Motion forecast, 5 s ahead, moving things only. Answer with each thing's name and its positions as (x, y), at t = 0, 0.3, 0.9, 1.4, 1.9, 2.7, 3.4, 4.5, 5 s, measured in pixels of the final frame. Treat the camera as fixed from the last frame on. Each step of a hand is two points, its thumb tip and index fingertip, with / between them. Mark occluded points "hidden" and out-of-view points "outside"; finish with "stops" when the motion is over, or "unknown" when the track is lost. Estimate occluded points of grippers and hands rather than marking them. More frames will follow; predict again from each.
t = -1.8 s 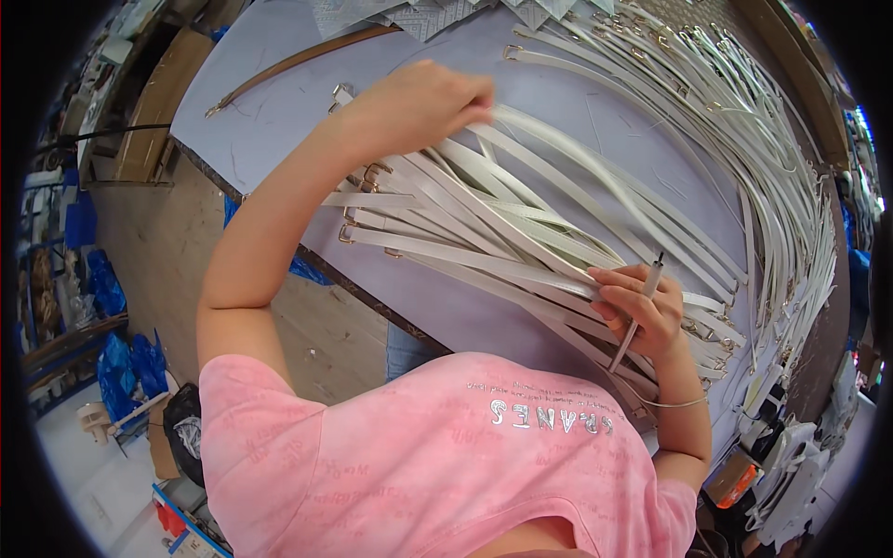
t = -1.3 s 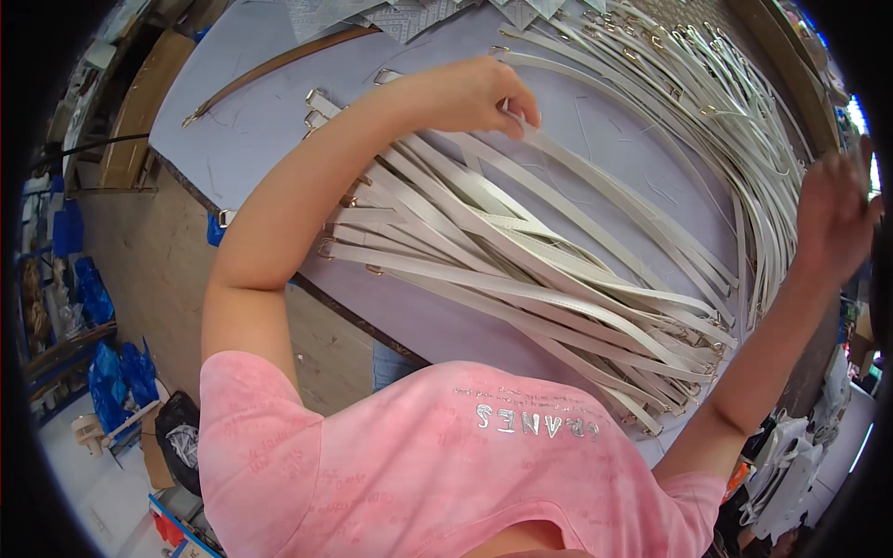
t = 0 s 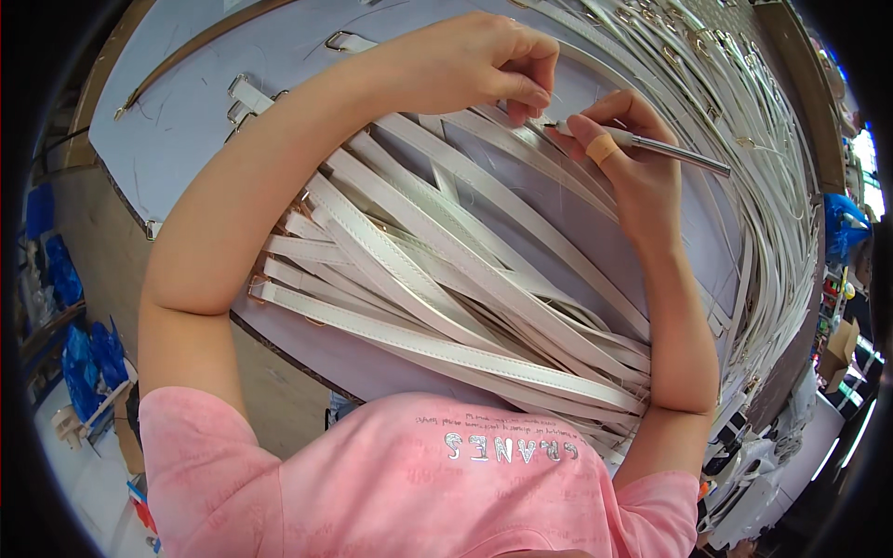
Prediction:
silver thread-burning pen: (645, 144) (643, 143) (660, 139) (693, 144) (639, 148) (669, 163) (624, 176) (579, 194) (582, 196)
white buckled strap: (561, 141) (557, 138) (565, 143) (577, 170) (550, 144) (552, 112) stops
white buckled strap: (544, 165) (544, 165) (544, 165) (544, 165) (544, 165) (544, 165) (527, 150) (513, 137) (513, 137)
white buckled strap: (519, 206) (519, 206) (519, 206) (519, 206) (519, 206) (519, 206) (519, 206) (488, 162) (488, 162)
left hand: (542, 101)/(529, 102) (545, 100)/(531, 101) (536, 94)/(538, 76) (522, 133)/(518, 112) (542, 105)/(524, 103) (440, 153)/(440, 140) (459, 141)/(455, 125) (452, 127)/(448, 127) (453, 127)/(447, 124)
right hand: (570, 125)/(578, 125) (568, 124)/(576, 121) (600, 115)/(601, 109) (660, 118)/(650, 106) (567, 126)/(577, 126) (645, 137)/(646, 143) (556, 159)/(567, 165) (508, 185)/(512, 166) (508, 181)/(514, 167)

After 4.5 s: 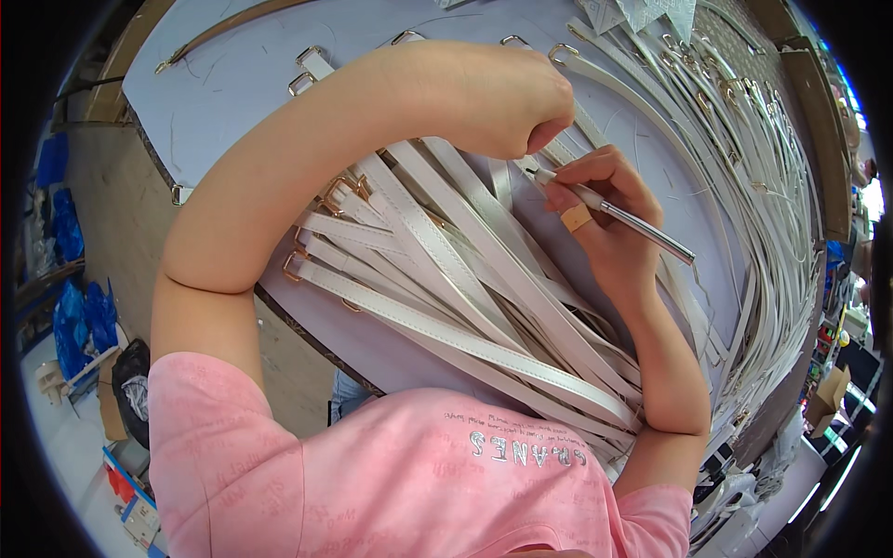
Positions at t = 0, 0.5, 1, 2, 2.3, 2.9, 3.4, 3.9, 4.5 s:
silver thread-burning pen: (614, 212) (617, 214) (618, 218) (622, 220) (622, 220) (773, 228) (763, 228) (777, 271) (771, 396)
white buckled strap: (537, 173) (538, 173) (539, 175) (542, 178) (542, 178) (553, 211) (583, 194) (593, 190) hidden
right hand: (553, 196)/(560, 180) (554, 193)/(561, 180) (555, 199)/(566, 187) (560, 197)/(569, 188) (559, 197)/(569, 188) (767, 207)/(763, 198) (752, 207)/(743, 191) (768, 248)/(759, 239) (770, 399)/(779, 381)

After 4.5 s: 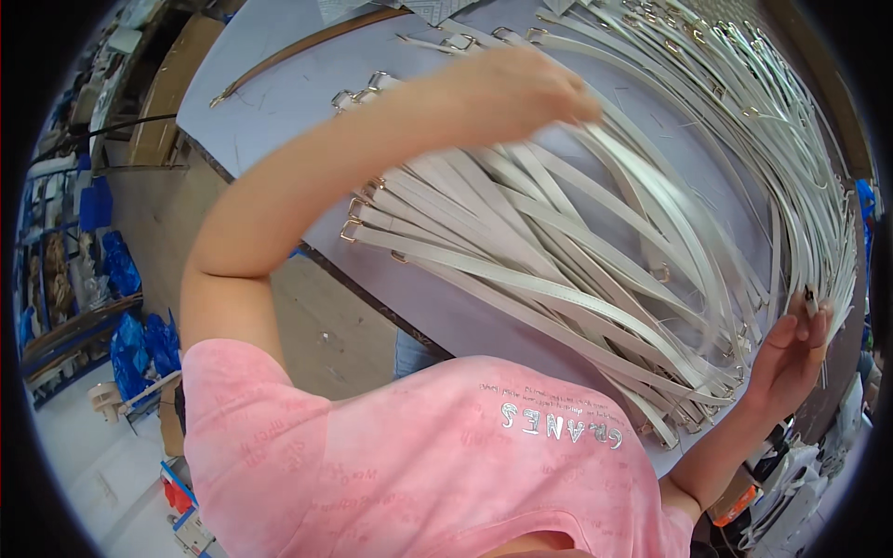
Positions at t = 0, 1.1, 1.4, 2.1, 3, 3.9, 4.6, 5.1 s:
silver thread-burning pen: (815, 324) (810, 344) (814, 364) (821, 421) (693, 377) (729, 336) (463, 256) (466, 247)
white buckled strap: hidden (572, 86) (656, 185) (793, 263) hidden hidden hidden hidden
bunch of white buckled straps: (551, 251) (551, 251) (551, 251) (551, 251) (609, 240) (573, 245) stops
white buckled strap: hidden hidden hidden hidden hidden (504, 247) (411, 248) (415, 243)
left hand: (559, 123)/(576, 117) (305, 131)/(304, 120) unknown
right hand: (814, 326)/(820, 306) (815, 350)/(820, 316) unknown

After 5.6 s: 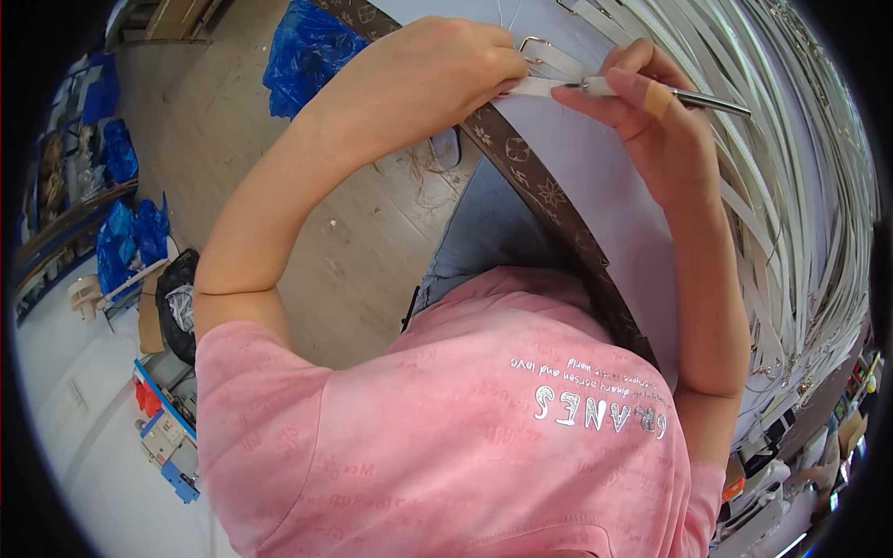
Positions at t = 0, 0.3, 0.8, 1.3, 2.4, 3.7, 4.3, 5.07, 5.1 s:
silver thread-burning pen: (659, 93) (663, 100) (653, 106) (651, 108) (644, 88) (634, 87) stops
left hand: (500, 86)/(519, 73) (553, 75)/(541, 64) (548, 66)/(539, 59) (551, 67)/(542, 59) (536, 67)/(529, 59) (531, 61)/(524, 50) stops
right hand: (617, 78)/(619, 86) (607, 78)/(606, 79) (589, 91)/(598, 89) (588, 91)/(594, 88) (571, 79)/(589, 76) (566, 78)/(580, 75) (623, 127)/(626, 112) (571, 83)/(581, 77) (598, 105)/(604, 95)

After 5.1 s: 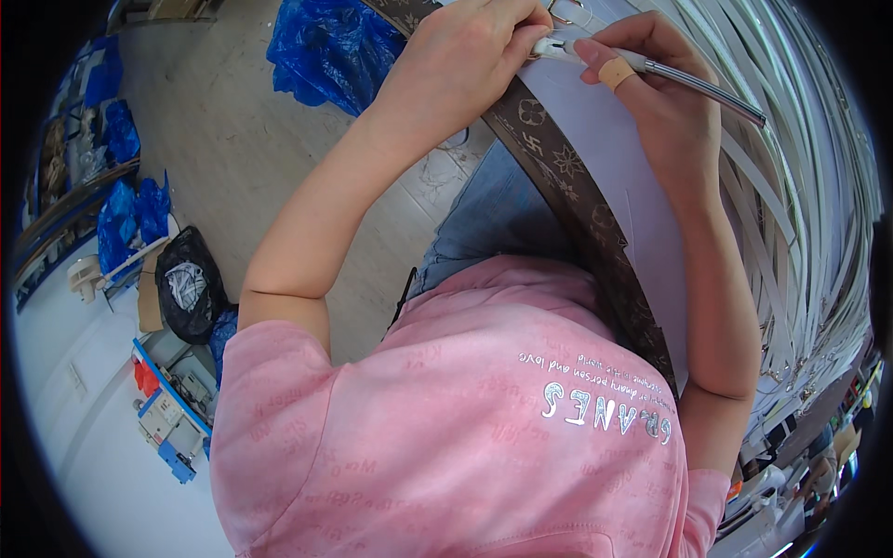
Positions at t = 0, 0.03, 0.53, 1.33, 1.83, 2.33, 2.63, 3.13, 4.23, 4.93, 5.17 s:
silver thread-burning pen: (661, 70) (660, 68) (648, 62) (660, 73) (704, 72) (731, 69) (695, 84) (680, 87) (670, 62) (650, 66) (657, 65)
white buckled strap: (565, 53) (564, 53) (551, 53) (560, 53) (585, 56) (628, 60) (596, 55) (586, 55) (558, 48) stops
left hand: (540, 35)/(535, 25) (540, 35)/(535, 26) (534, 36)/(528, 28) (535, 38)/(532, 29) (514, 73)/(541, 52) (553, 69)/(571, 59) (563, 49)/(564, 39) (568, 44)/(566, 35) (520, 59)/(521, 26) (529, 36)/(513, 21) (531, 34)/(523, 15)
right hand: (587, 55)/(598, 50) (618, 80)/(625, 70) (600, 68)/(610, 57) (579, 57)/(593, 59) (653, 48)/(651, 58) (712, 47)/(704, 51) (628, 56)/(634, 60) (602, 64)/(615, 61) (598, 50)/(603, 47) (569, 54)/(584, 48) (582, 53)/(593, 48)

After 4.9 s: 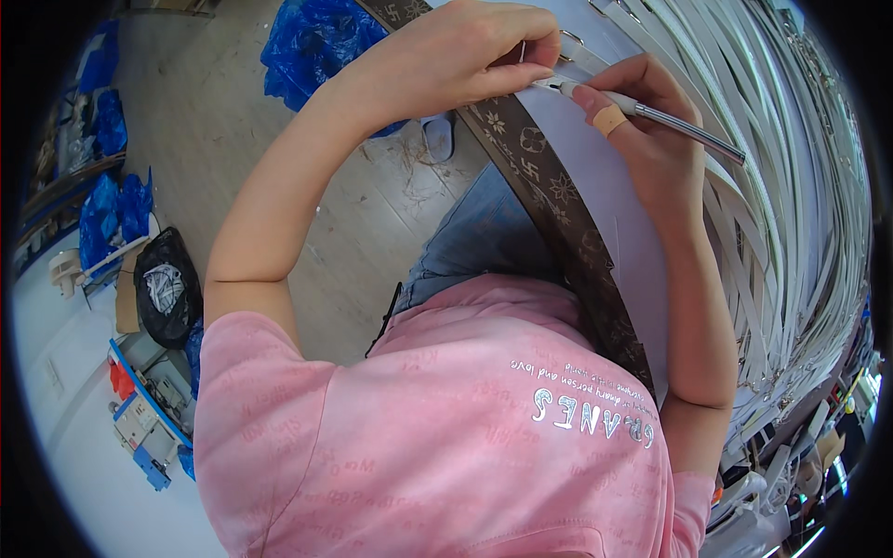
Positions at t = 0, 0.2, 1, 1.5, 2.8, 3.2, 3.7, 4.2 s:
silver thread-burning pen: (647, 113) (654, 112) (664, 124) (657, 131) (763, 553) (781, 490) (765, 373) (759, 371)
bunch of white buckled straps: (751, 188) (751, 188) (751, 188) (751, 188) (751, 188) (751, 188) (770, 260) (769, 234)
left hand: (548, 79)/(535, 62) (551, 77)/(545, 57) (566, 73)/(559, 59) (532, 49)/(531, 39) (778, 379)/(781, 378) (759, 345)/(773, 347) (713, 304)/(758, 294) (753, 127)/(748, 118)
right hand: (579, 96)/(592, 91) (589, 96)/(599, 92) (603, 101)/(611, 96) (594, 106)/(604, 103) outside/(777, 551) (801, 475)/(809, 462) (779, 344)/(782, 349) (779, 343)/(779, 350)

